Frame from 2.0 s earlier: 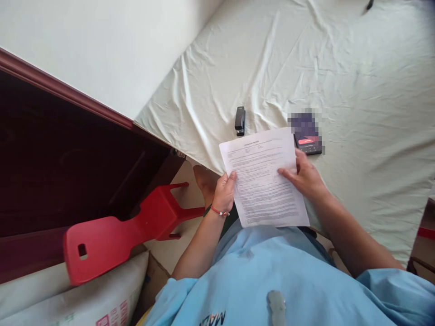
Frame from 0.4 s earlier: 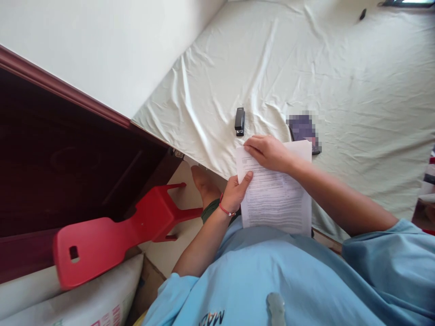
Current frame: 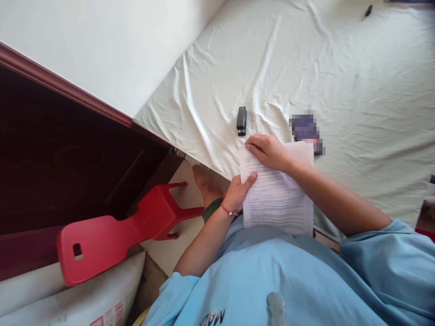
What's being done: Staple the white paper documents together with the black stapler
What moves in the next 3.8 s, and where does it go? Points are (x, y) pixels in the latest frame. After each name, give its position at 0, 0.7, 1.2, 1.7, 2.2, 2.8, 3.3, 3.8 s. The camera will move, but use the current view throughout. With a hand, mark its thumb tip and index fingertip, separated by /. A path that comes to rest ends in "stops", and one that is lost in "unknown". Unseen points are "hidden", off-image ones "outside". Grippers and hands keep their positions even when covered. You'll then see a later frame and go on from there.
stack of white printed papers: (277, 187) (266, 172) (263, 168) (262, 168) (252, 184) (257, 180) (259, 180) (260, 181)
left hand: (258, 173)/(261, 175) (241, 158)/(244, 157) (240, 152)/(241, 152) (240, 153)/(241, 154) (226, 174)/(228, 175) (234, 183)/(238, 178) (241, 196)/(245, 197) (244, 202)/(249, 202)
right hand: (247, 146)/(246, 152) (248, 131)/(247, 136) (250, 127)/(241, 114) (250, 132)/(234, 123) (267, 154)/(273, 136) (275, 152)/(274, 158) (277, 153)/(281, 158) (277, 151)/(281, 154)

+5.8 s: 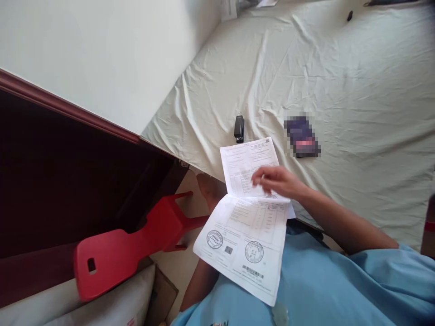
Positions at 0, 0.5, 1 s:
right hand: (255, 181)/(253, 185) (270, 159)/(275, 162) (270, 159)/(270, 159)

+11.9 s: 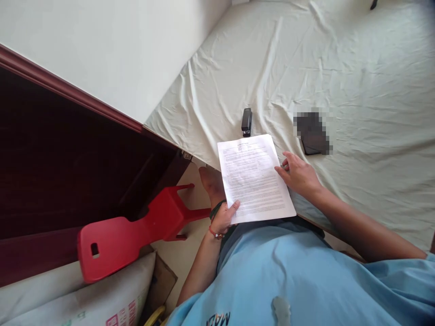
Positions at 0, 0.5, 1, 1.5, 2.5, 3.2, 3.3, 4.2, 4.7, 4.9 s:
stack of white printed papers: (255, 179) (254, 151) (251, 143) (254, 147) (271, 187) (273, 190) (271, 189) (268, 168) stops
left hand: (242, 201)/(244, 207) (234, 184)/(237, 179) (228, 146)/(225, 128) (236, 150)/(237, 138) (250, 169)/(255, 171) (252, 167)/(257, 173) (251, 164)/(255, 170) (244, 153)/(245, 153) stops
right hand: (277, 167)/(279, 154) (273, 161)/(269, 159) (271, 152)/(267, 144) (275, 150)/(268, 148) (255, 143)/(249, 141) (249, 141)/(250, 147) (251, 141)/(251, 146) (253, 128)/(252, 131) (256, 131)/(240, 127) (257, 132)/(241, 128)

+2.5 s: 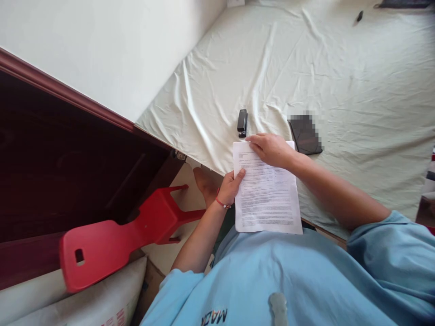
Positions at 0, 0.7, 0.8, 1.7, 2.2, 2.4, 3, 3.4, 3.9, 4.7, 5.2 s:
stack of white printed papers: (266, 187) (269, 190) (266, 189) (263, 169) (262, 169) (262, 170) (252, 184) (250, 183) (256, 178) (259, 180) (259, 183)
left hand: (246, 170)/(251, 171) (248, 168)/(253, 173) (247, 165)/(250, 171) (240, 153)/(240, 154) (240, 154)/(241, 155) (240, 154)/(242, 155) (228, 170)/(229, 173) (224, 176)/(225, 176) (238, 190)/(242, 185) (241, 199)/(247, 200) (241, 200)/(246, 200)
right hand: (251, 144)/(245, 142) (245, 142)/(246, 148) (247, 142)/(247, 147) (248, 130)/(247, 132) (252, 133)/(236, 129) (253, 133)/(237, 129) (267, 151)/(268, 136) (264, 158)/(260, 156) (274, 155)/(271, 156) (279, 152)/(281, 158) (279, 153)/(280, 160)

